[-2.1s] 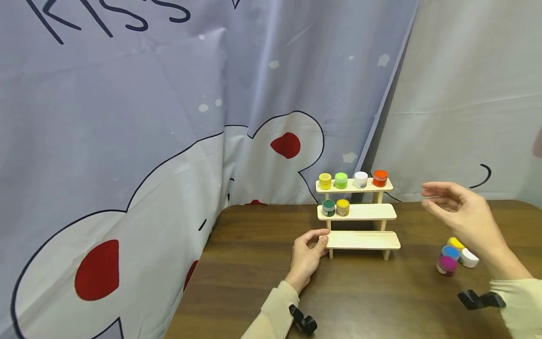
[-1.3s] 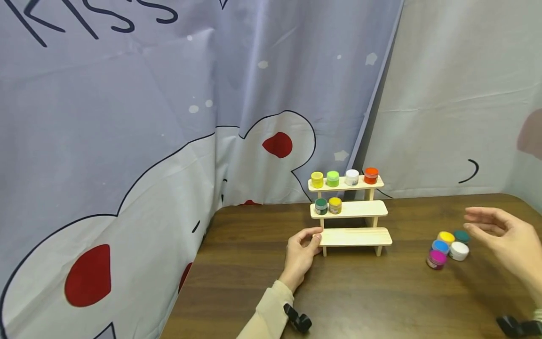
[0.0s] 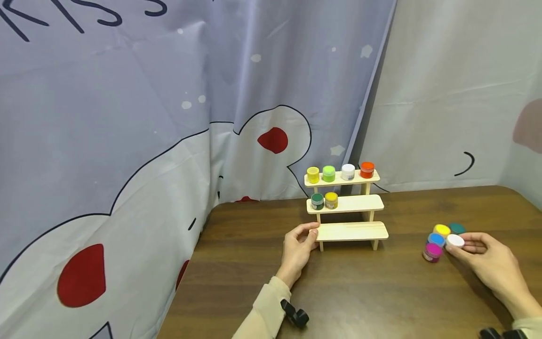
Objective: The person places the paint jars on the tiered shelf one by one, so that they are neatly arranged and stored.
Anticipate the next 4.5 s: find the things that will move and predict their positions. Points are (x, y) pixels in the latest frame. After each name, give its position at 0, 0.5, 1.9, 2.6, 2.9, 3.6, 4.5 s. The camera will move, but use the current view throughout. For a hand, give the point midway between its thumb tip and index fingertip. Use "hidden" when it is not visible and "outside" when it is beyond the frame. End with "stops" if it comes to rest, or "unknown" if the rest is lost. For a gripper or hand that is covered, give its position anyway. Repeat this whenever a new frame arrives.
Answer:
white-lidded paint jar: (455, 243) (455, 242) (464, 229) (410, 174) (377, 173) (353, 186) (350, 198)
right hand: (448, 239) (450, 238) (454, 226) (403, 175) (373, 173) (347, 184) (344, 197)

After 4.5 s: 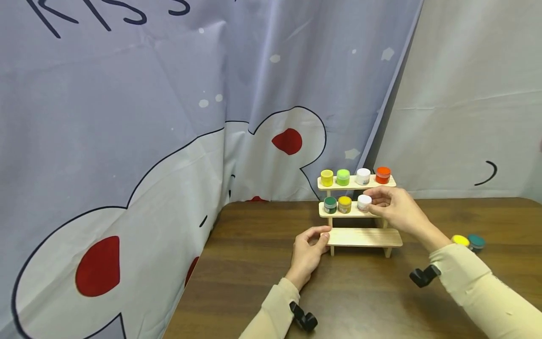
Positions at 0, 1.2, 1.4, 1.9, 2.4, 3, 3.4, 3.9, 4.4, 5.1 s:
right hand: (357, 202) (365, 196) (378, 189) (411, 182) (460, 188) (485, 224) (474, 229) (470, 234) (468, 239) (470, 241)

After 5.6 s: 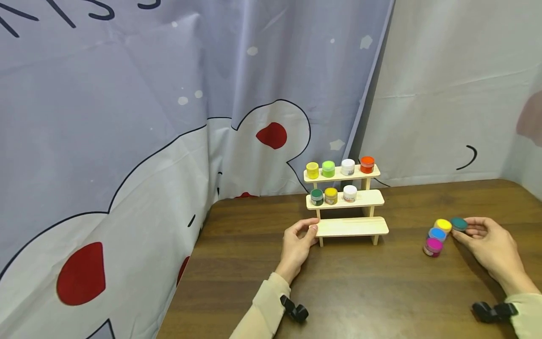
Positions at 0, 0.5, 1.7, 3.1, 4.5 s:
teal-lidded paint jar: (458, 225) (459, 224) (455, 186) (376, 189) (372, 193)
right hand: (454, 224) (453, 222) (448, 186) (373, 188) (370, 193)

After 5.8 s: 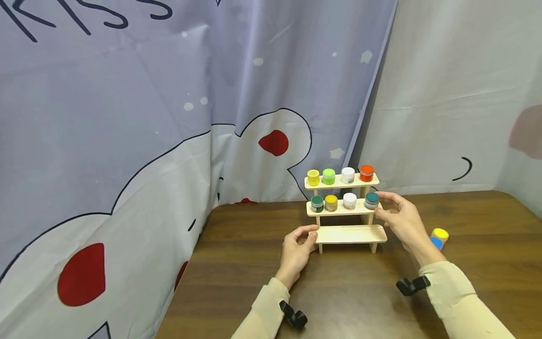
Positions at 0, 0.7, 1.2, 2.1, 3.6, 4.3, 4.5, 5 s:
yellow-lidded paint jar: (440, 236) (440, 236) (440, 236) (440, 236) (440, 235) (441, 234) (444, 233) (445, 219)
right hand: (369, 200) (389, 195) (435, 189) (444, 219) (432, 231) (433, 232) (434, 229) (437, 217)

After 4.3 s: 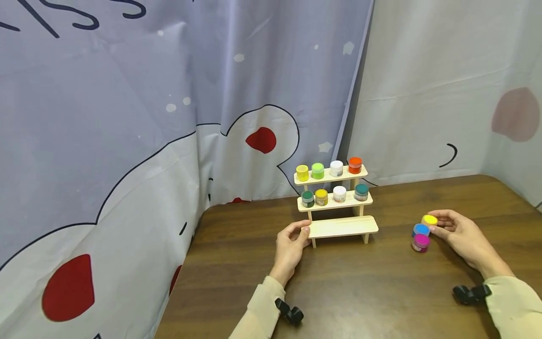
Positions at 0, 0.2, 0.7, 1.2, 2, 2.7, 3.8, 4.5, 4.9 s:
yellow-lidded paint jar: (429, 222) (432, 220) (432, 207) (428, 196) (366, 192) (328, 211) (316, 226) stops
right hand: (422, 220) (423, 218) (425, 205) (424, 196) (362, 192) (324, 209) (310, 223) stops

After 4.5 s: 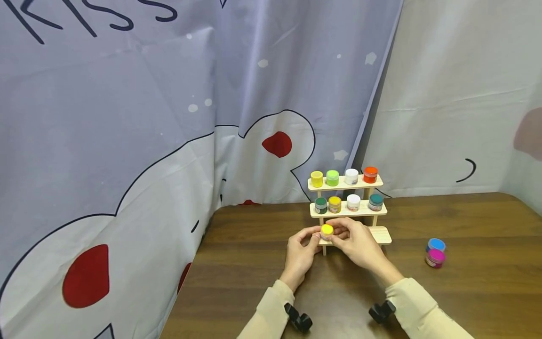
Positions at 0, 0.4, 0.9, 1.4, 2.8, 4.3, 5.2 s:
right hand: (322, 229) (326, 229) (342, 223) (366, 214) (449, 211) (427, 255) (427, 256)

